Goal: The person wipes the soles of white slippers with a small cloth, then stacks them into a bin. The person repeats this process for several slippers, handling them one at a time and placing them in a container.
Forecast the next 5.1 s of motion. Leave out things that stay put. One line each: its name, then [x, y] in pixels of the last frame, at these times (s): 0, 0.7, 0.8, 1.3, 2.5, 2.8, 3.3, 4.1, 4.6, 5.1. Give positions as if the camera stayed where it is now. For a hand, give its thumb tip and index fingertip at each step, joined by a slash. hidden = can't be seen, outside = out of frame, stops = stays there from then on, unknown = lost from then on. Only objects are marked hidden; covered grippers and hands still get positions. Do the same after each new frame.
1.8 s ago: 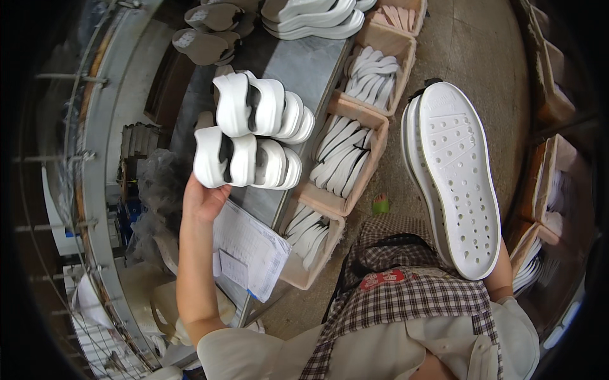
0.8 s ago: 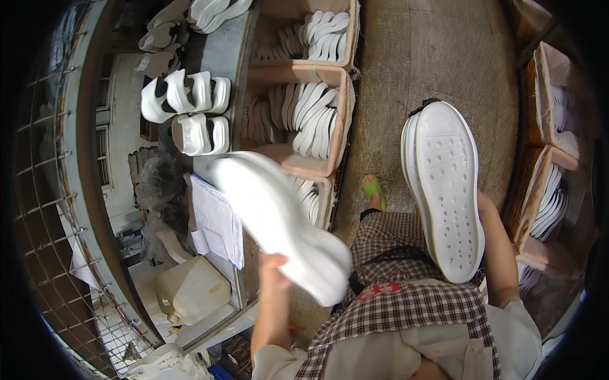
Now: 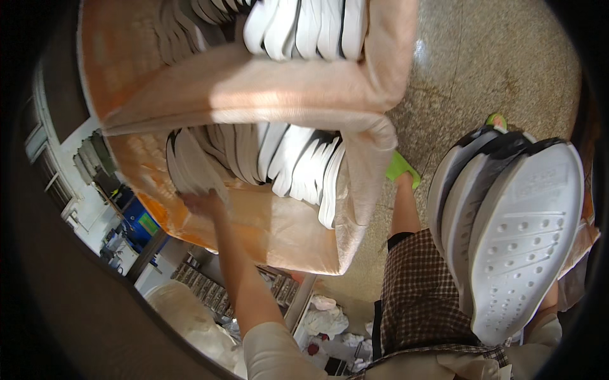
stack of three white perforated soles with black tips: [504, 233] [513, 224] [515, 224] [510, 229] [212, 148] [208, 159] [224, 170] [241, 160] stops
single white perforated sole: hidden hidden hidden hidden [217, 127] [217, 127] [217, 127] [229, 126] [239, 164] [235, 150]
single white sole with black tip: hidden hidden hidden hidden [251, 113] [251, 113] [251, 113] [232, 114] [221, 115] [237, 186]
left hand: [212, 188]/[180, 190] [315, 169]/[286, 147] [318, 163]/[295, 138] [306, 162]/[296, 144] [222, 147]/[195, 150] [218, 174]/[184, 163] [241, 200]/[217, 190] [228, 118]/[207, 107] [230, 186]/[239, 174] [225, 199]/[232, 180]
right hand: [398, 190]/[399, 157] [391, 189]/[398, 153] [393, 188]/[399, 152] [416, 202]/[421, 155] [304, 201]/[291, 169] [311, 203]/[300, 182] [315, 210]/[305, 192] [303, 180]/[285, 148] [244, 119]/[233, 98] [263, 202]/[258, 177]

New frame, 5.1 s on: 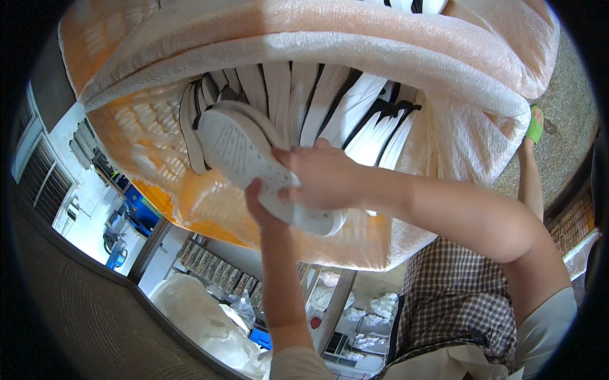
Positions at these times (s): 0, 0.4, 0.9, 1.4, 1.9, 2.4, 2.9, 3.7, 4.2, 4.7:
single white perforated sole: [257, 125] [227, 120] [217, 126] hidden hidden hidden hidden hidden hidden hidden
single white sole with black tip: [262, 171] [210, 122] [204, 127] hidden hidden hidden hidden hidden hidden hidden
left hand: [243, 184]/[249, 159] [230, 156]/[190, 156] [232, 152]/[198, 154] [447, 314]/[468, 292] unknown
right hand: [296, 192]/[287, 159] [437, 198]/[435, 180] [435, 206]/[430, 190] [551, 270]/[558, 258] unknown

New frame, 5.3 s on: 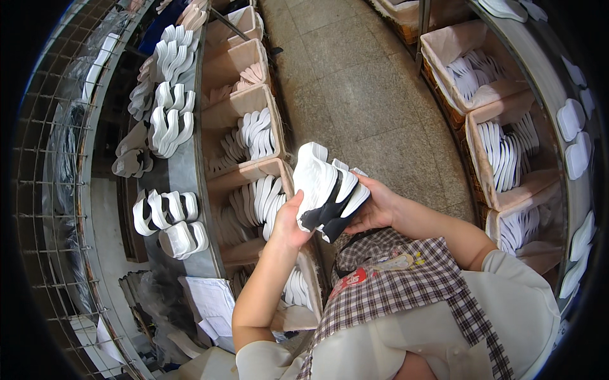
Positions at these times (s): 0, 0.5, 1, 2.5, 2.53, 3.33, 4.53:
stack of three white soles with black trim: [328, 193] [329, 194] [327, 192] [270, 173] [270, 173] [274, 176] [321, 181]
right hand: [353, 172]/[333, 193] [353, 173]/[332, 193] [348, 169]/[325, 190] [323, 213]/[333, 153] [323, 213]/[333, 153] [324, 225]/[334, 159] [346, 125]/[325, 140]

